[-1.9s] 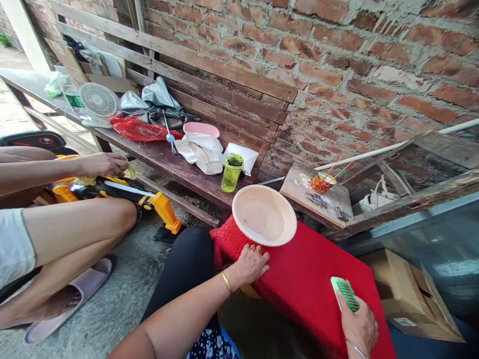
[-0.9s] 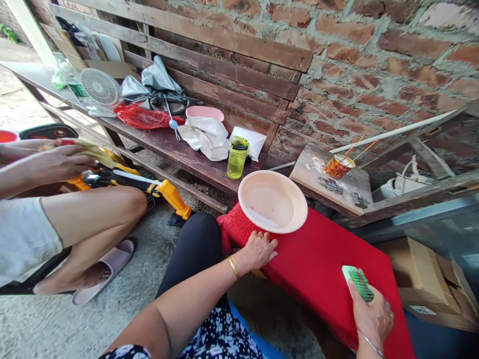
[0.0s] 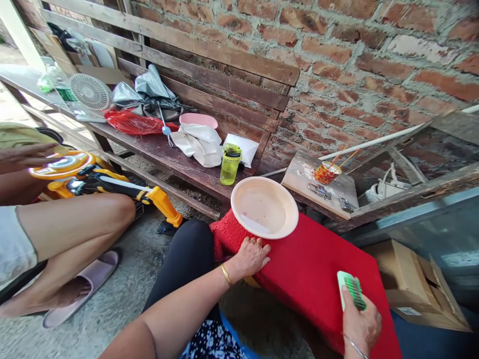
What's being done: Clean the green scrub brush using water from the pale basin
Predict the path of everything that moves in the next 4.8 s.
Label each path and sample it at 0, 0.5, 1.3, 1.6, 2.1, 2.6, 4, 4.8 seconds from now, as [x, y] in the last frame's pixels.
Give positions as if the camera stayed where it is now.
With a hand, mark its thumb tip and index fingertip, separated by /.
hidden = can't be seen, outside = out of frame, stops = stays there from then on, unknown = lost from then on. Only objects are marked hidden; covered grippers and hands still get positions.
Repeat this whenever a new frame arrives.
green and white scrub brush: [351, 290] [318, 272] [361, 303] [340, 284] [377, 300] [303, 258] [382, 297] [375, 290]
left hand: [269, 260]/[266, 250] [270, 258]/[267, 251] [264, 250]/[266, 249] [262, 248]/[263, 247] stops
right hand: [346, 284]/[353, 290] [315, 272]/[324, 273] [360, 304]/[369, 306] [339, 286]/[344, 285] [376, 302]/[385, 310] [306, 265]/[310, 256] [384, 295]/[388, 301] [375, 290]/[381, 294]

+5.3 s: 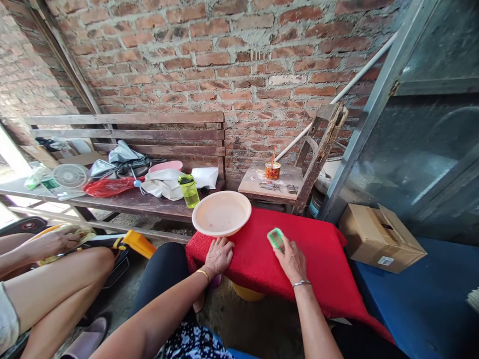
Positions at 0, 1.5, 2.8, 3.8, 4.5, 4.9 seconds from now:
green and white scrub brush: [276, 240] [272, 244] [293, 244] stops
right hand: [279, 248]/[283, 238] [273, 253]/[276, 242] [292, 251]/[299, 243] stops

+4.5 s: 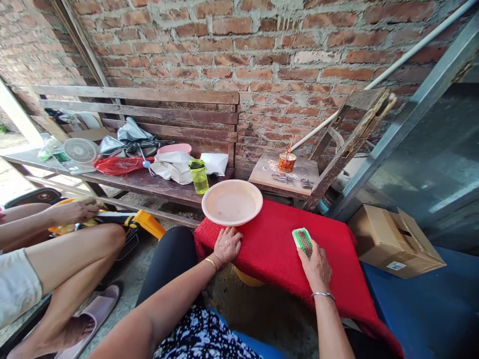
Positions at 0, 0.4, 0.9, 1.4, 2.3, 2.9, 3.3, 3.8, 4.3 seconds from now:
green and white scrub brush: [303, 241] [303, 242] [310, 242] [304, 240] [339, 244] [304, 227] [304, 248] [361, 273] [293, 253]
right hand: [301, 247]/[310, 240] [302, 247]/[310, 241] [307, 245]/[318, 242] [303, 246]/[312, 241] [335, 242]/[348, 249] [301, 230]/[310, 230] [304, 250]/[311, 247] [356, 268]/[366, 271] [294, 263]/[302, 254]

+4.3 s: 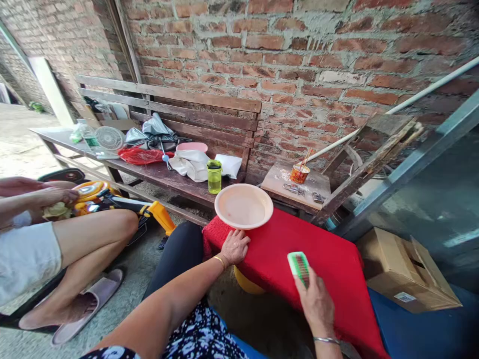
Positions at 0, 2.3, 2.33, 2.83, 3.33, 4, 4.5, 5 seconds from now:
green and white scrub brush: [299, 266] [291, 271] [299, 273] [280, 270] [382, 334] outside [422, 349] [304, 261]
right hand: [300, 276]/[308, 268] [287, 281]/[298, 268] [297, 286]/[308, 275] [284, 281]/[293, 272] [374, 334]/[393, 342] outside [413, 350]/[430, 355] [300, 266]/[311, 264]

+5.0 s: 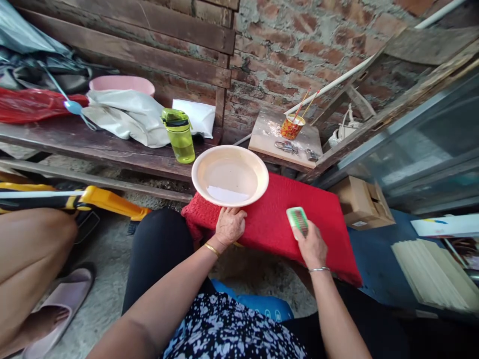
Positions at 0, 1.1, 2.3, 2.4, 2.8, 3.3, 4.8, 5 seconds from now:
green and white scrub brush: [298, 221] [313, 213] [332, 199] [350, 211] [265, 214] [335, 239] [263, 225] [287, 222]
right hand: [296, 227]/[304, 222] [312, 215]/[319, 214] [327, 201]/[338, 204] [345, 210]/[358, 217] [265, 221]/[272, 214] [333, 241]/[341, 241] [262, 236]/[271, 226] [289, 230]/[297, 226]

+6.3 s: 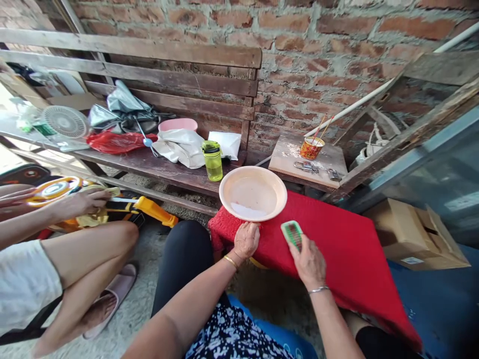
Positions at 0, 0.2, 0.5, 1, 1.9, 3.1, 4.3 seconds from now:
green and white scrub brush: [293, 234] [297, 236] [303, 238] [379, 260] [304, 225] [370, 268] [322, 240]

